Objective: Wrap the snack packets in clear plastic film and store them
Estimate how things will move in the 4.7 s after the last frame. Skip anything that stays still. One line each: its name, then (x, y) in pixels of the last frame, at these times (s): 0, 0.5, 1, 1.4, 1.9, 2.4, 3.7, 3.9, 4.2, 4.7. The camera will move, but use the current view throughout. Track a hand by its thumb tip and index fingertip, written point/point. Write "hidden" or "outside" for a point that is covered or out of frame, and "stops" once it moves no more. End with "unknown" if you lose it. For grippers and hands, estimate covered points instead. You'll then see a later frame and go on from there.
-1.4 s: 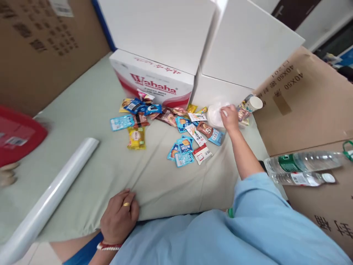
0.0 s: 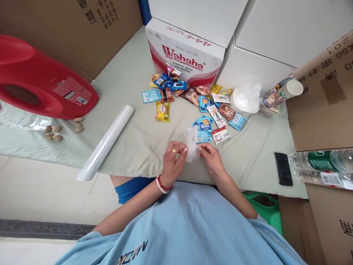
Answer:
clear plastic film sheet: (191, 144) (174, 140) (180, 154) (178, 148) (191, 146) (194, 144) (180, 142) (181, 151) (179, 157) (183, 158)
clear plastic film sheet: (193, 153) (211, 153) (256, 93) hidden hidden hidden hidden hidden hidden hidden
left hand: (186, 147)/(188, 150) (164, 135)/(162, 140) (173, 150)/(171, 153) (172, 148)/(174, 150) (181, 142)/(182, 145) (177, 140)/(178, 142) (143, 142)/(142, 141) (149, 171)/(152, 173) (146, 180)/(157, 173) (170, 149)/(173, 140)
right hand: (198, 148)/(198, 148) (220, 145)/(219, 146) (254, 95)/(250, 97) (217, 123)/(215, 121) (209, 144)/(208, 144) (207, 139)/(207, 141) (220, 143)/(219, 145) (217, 141)/(218, 144) (210, 138)/(210, 141) (210, 138)/(209, 140)

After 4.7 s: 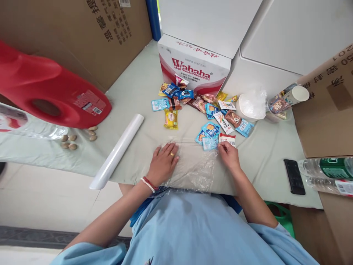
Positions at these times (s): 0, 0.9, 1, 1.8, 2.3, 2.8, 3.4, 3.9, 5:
dark brown snack packet: (198, 104) (193, 112) (193, 122) (188, 126) (186, 124) (186, 155) (185, 156) (195, 154) (188, 160)
dark brown snack packet: hidden (193, 110) (194, 114) (193, 115) (185, 120) (186, 153) (185, 155) (195, 152) (188, 159)
left hand: (179, 157)/(181, 148) (177, 152)/(178, 140) (177, 152)/(178, 139) (177, 152)/(177, 140) (177, 152)/(177, 140) (176, 152)/(177, 140) (175, 152)/(178, 140) (174, 150)/(177, 139) (152, 186)/(167, 171)
right hand: (218, 145)/(217, 147) (193, 119)/(197, 107) (193, 120)/(196, 109) (199, 120)/(196, 114) (187, 129)/(190, 121) (190, 161)/(188, 148) (191, 163)/(188, 150) (198, 160)/(197, 148) (205, 193)/(199, 181)

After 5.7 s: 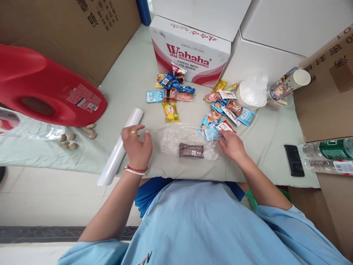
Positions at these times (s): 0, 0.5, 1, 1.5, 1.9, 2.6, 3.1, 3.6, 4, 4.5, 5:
clear plastic film sheet: (185, 141) (194, 143) (183, 147) (187, 150) (195, 150) (196, 153) (183, 150) (206, 148) (248, 133) (284, 97) (288, 96)
dark brown snack packet: (191, 151) (194, 149) (185, 150) (185, 149) (187, 150) (190, 151) (182, 150) (206, 148) (247, 133) (284, 97) (288, 96)
dark brown snack packet: (191, 150) (194, 149) (185, 150) (185, 149) (187, 150) (190, 151) (182, 150) (205, 149) (245, 134) (283, 98) (287, 97)
left hand: (148, 134)/(148, 128) (185, 144)/(188, 141) (169, 142)/(168, 135) (179, 146)/(176, 141) (189, 151)/(190, 149) (190, 160)/(198, 153) (178, 153)/(178, 150) (209, 169)/(217, 167) (186, 158)/(188, 156) (177, 157)/(177, 153) (175, 157)/(178, 155)
right hand: (217, 139)/(216, 133) (194, 131)/(193, 131) (191, 157)/(180, 153) (190, 158)/(180, 154) (190, 165)/(185, 159) (207, 153)/(206, 153) (189, 147)/(186, 147) (216, 152)/(212, 154) (257, 135)/(254, 135) (292, 98)/(291, 96) (294, 96)/(292, 97)

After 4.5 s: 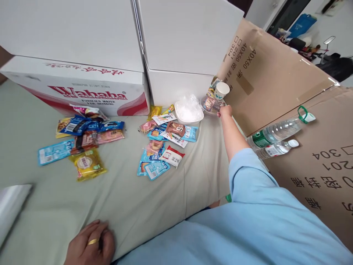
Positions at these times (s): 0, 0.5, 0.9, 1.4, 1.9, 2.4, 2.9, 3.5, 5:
clear plastic film sheet: hidden hidden (192, 104) (191, 108) (149, 197) (151, 205) (160, 209) (133, 213) (136, 205)
left hand: (108, 230)/(108, 223) (106, 231)/(108, 226) (104, 235)/(108, 229) (98, 240)/(103, 236) (141, 215)/(137, 194) (137, 212)/(134, 196) (115, 227)/(119, 222) (80, 228)/(84, 228) (124, 210)/(124, 193)
right hand: (223, 107)/(222, 105) (222, 105)/(222, 106) (197, 104)/(196, 103) (194, 109)/(195, 110) (151, 198)/(159, 195) (157, 204)/(157, 204) (168, 182)/(175, 182) (142, 178)/(148, 168) (147, 205)/(142, 192)

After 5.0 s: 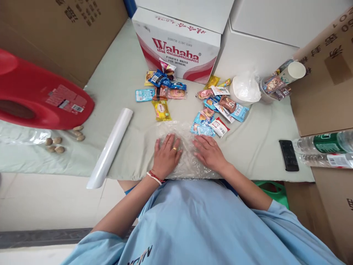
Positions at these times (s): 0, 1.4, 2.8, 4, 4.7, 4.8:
pink snack packet: (176, 93) (186, 148) (186, 148) (186, 148) (181, 149) (182, 149)
pink snack packet: hidden (176, 94) (176, 94) (186, 143) (182, 146) (182, 146)
left hand: (180, 150)/(180, 139) (172, 146)/(170, 133) (167, 148)/(169, 133) stops
right hand: (196, 153)/(193, 143) (192, 152)/(189, 141) (179, 134)/(176, 123) (186, 141)/(183, 139) (183, 154)/(180, 141) (184, 153)/(180, 142)

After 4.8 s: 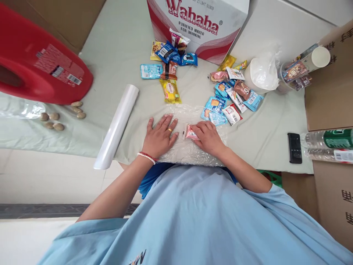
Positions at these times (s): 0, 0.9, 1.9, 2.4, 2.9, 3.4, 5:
clear plastic film sheet: (188, 144) (192, 139) (195, 127) (187, 129) (186, 132) (203, 133) (199, 133)
pink snack packet: (191, 135) (195, 135) (200, 135) (192, 132) (189, 132) hidden (200, 134)
pink snack packet: (191, 132) (196, 133) (200, 134) (192, 131) (190, 131) hidden (200, 134)
left hand: (177, 133)/(179, 119) (164, 158)/(167, 157) (194, 135)/(195, 130) (192, 135)/(193, 137) unknown
right hand: (193, 139)/(189, 127) (218, 163)/(213, 160) (197, 112)/(197, 102) (196, 135)/(188, 130) (196, 142)/(184, 139) (196, 147)/(189, 145) (206, 131)/(201, 133)

